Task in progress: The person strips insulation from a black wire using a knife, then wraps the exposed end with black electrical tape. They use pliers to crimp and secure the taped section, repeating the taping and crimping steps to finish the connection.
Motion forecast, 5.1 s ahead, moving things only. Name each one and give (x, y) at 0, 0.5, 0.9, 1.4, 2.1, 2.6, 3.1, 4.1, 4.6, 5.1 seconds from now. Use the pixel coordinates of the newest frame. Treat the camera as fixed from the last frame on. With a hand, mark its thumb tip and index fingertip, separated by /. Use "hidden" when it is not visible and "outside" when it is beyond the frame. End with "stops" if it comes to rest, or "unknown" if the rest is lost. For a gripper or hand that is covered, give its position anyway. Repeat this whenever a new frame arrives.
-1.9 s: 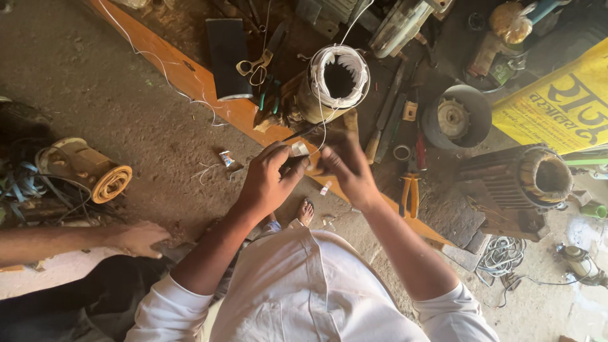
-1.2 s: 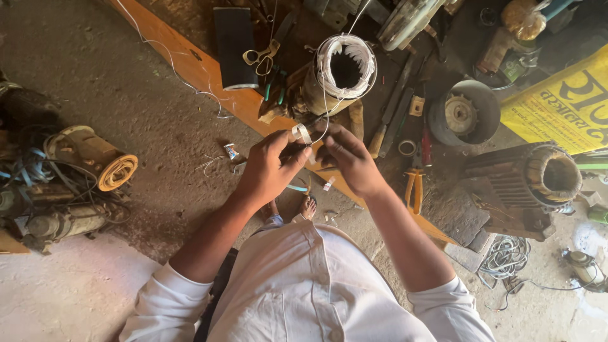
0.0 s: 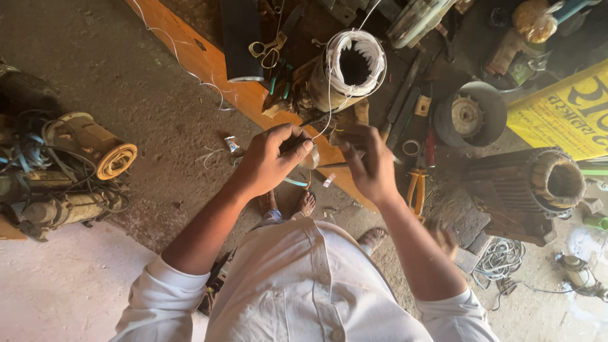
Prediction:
black spliced motor lead wire: (313, 139) (313, 140) (309, 139) (306, 128) (304, 134) (311, 129) (312, 135) (310, 133) (312, 131) (308, 129)
right hand: (345, 146)/(345, 132) (337, 156)/(339, 142) (315, 152)/(310, 145) (317, 128)/(312, 117) (313, 130)/(304, 119) (323, 160)/(321, 150) (317, 132)/(312, 118) (317, 131)/(313, 120) (324, 141)/(319, 133) (320, 147)/(316, 134)

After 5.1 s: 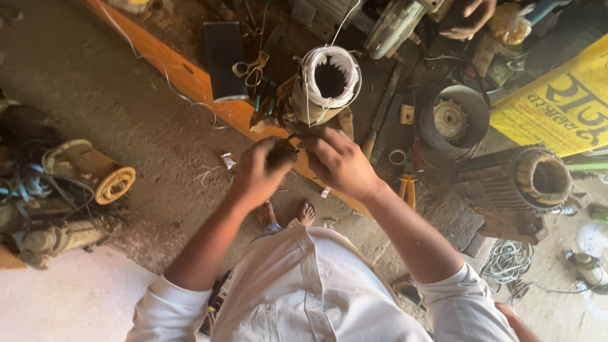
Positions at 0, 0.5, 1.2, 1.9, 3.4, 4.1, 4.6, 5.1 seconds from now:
black electrical tape roll: (397, 157) (397, 157) (397, 157) (397, 157) (397, 157) (397, 157) (362, 165) (322, 175)
black spliced motor lead wire: (294, 140) (274, 138) (266, 134) (273, 138) (281, 137) (269, 154) (255, 154) (264, 155)
left hand: (291, 158)/(286, 149) (269, 149)/(277, 147) (271, 151)/(269, 135) (268, 155)/(267, 149) (280, 139)/(271, 145) (269, 157)/(265, 141) (243, 171)/(244, 164) (252, 174)/(256, 173)
right hand: (307, 156)/(301, 144) (290, 149)/(277, 140) (277, 134)/(267, 125) (287, 147)/(277, 141) (279, 147)/(279, 148) (287, 156)/(277, 142) (366, 154)/(377, 139) (314, 184)/(311, 164)

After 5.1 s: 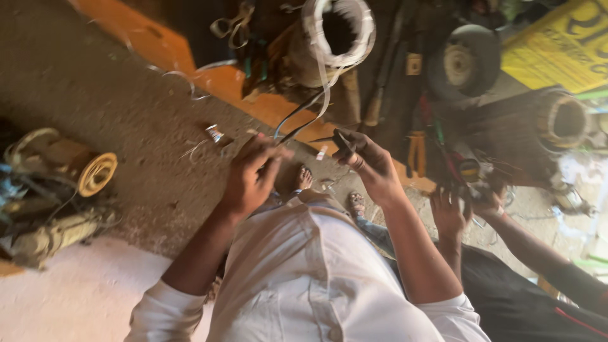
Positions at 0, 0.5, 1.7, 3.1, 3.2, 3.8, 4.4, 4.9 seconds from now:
black electrical tape roll: (343, 144) (309, 155) (306, 139) (302, 140) (301, 141) (286, 112) (283, 110) (278, 111)
black spliced motor lead wire: (292, 133) (292, 131) (292, 144) (301, 123) (301, 123) (298, 123) (301, 122) (296, 119)
left hand: (280, 155)/(285, 154) (295, 157)/(291, 148) (298, 156)/(297, 148) (283, 131)/(278, 128) (286, 134)/(282, 130) (284, 131)/(276, 127) (281, 119)/(274, 129) (286, 142)/(279, 129)
right hand: (346, 158)/(338, 137) (310, 173)/(310, 164) (309, 164)/(308, 137) (308, 143)/(317, 135) (311, 148)/(328, 121) (303, 139)/(303, 130) (312, 141)/(317, 121) (312, 133)/(303, 105)

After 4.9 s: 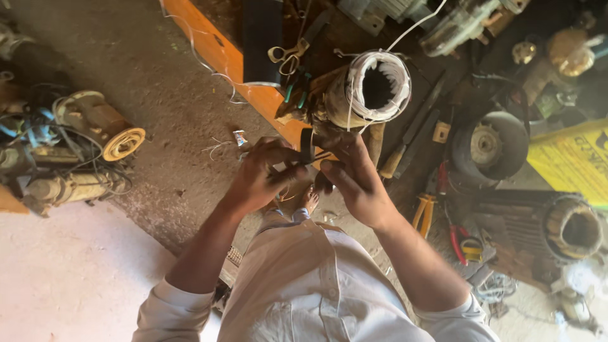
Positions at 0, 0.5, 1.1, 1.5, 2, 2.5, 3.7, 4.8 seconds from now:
black electrical tape roll: (307, 144) (314, 168) (313, 161) (307, 137) (304, 136) (312, 131) (318, 152) (338, 148)
left hand: (305, 173)/(303, 160) (298, 159)/(292, 157) (298, 156)/(293, 150) (297, 144)/(285, 154) (301, 154)/(292, 156) (299, 151)/(297, 150) (320, 147)/(311, 142) (318, 148)/(316, 141)
right hand: (331, 174)/(331, 147) (320, 176)/(332, 163) (318, 171)/(324, 161) (331, 153)/(340, 147) (335, 155)/(333, 141) (341, 144)/(342, 137) (317, 163)/(316, 136) (355, 140)/(341, 130)

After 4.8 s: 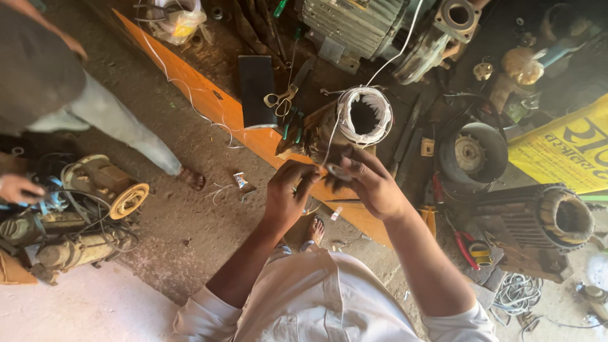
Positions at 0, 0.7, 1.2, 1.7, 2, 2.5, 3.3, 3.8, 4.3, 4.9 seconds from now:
black electrical tape roll: (337, 171) (338, 177) (318, 193) (322, 195) (325, 173) (306, 178) (303, 165) (299, 165) (313, 187) (309, 166)
black spliced motor lead wire: (321, 171) (307, 178) (308, 180) (311, 180) (310, 183) (302, 186) (305, 185) (311, 186) (315, 175) (311, 181)
left hand: (318, 175)/(315, 169) (287, 184)/(289, 181) (305, 200)/(303, 188) (303, 195)/(298, 190) (294, 192)/(288, 176) (296, 193)/(292, 173) (301, 184)/(296, 178) (299, 184)/(299, 184) (300, 181)/(298, 177) (298, 178)/(295, 178)
right hand: (351, 162)/(337, 155) (349, 184)/(335, 162) (315, 211)/(323, 199) (325, 209)/(325, 202) (343, 186)/(336, 173) (311, 193)/(314, 182) (315, 190)/(316, 156) (319, 194)/(320, 169) (315, 192)/(324, 179) (315, 185)/(320, 179)

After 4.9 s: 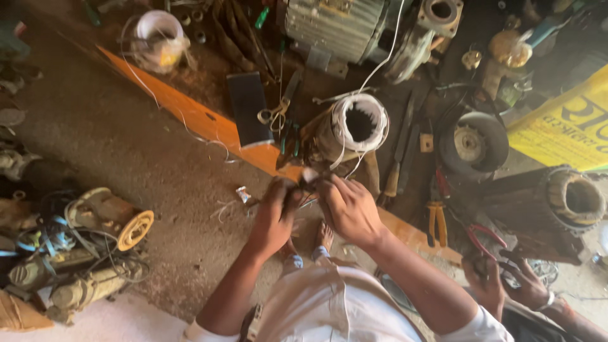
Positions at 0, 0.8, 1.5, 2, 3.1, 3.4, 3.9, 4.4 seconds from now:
black electrical tape roll: (310, 178) (306, 175) (297, 179) (298, 179) (307, 179) (303, 179) (316, 196) (314, 181)
right hand: (318, 196)/(322, 190) (315, 197)/(319, 186) (316, 200)/(315, 185) (321, 194)/(319, 176) (318, 201)/(320, 189) (331, 180)/(331, 171) (324, 192)/(330, 183) (320, 195)/(324, 182)

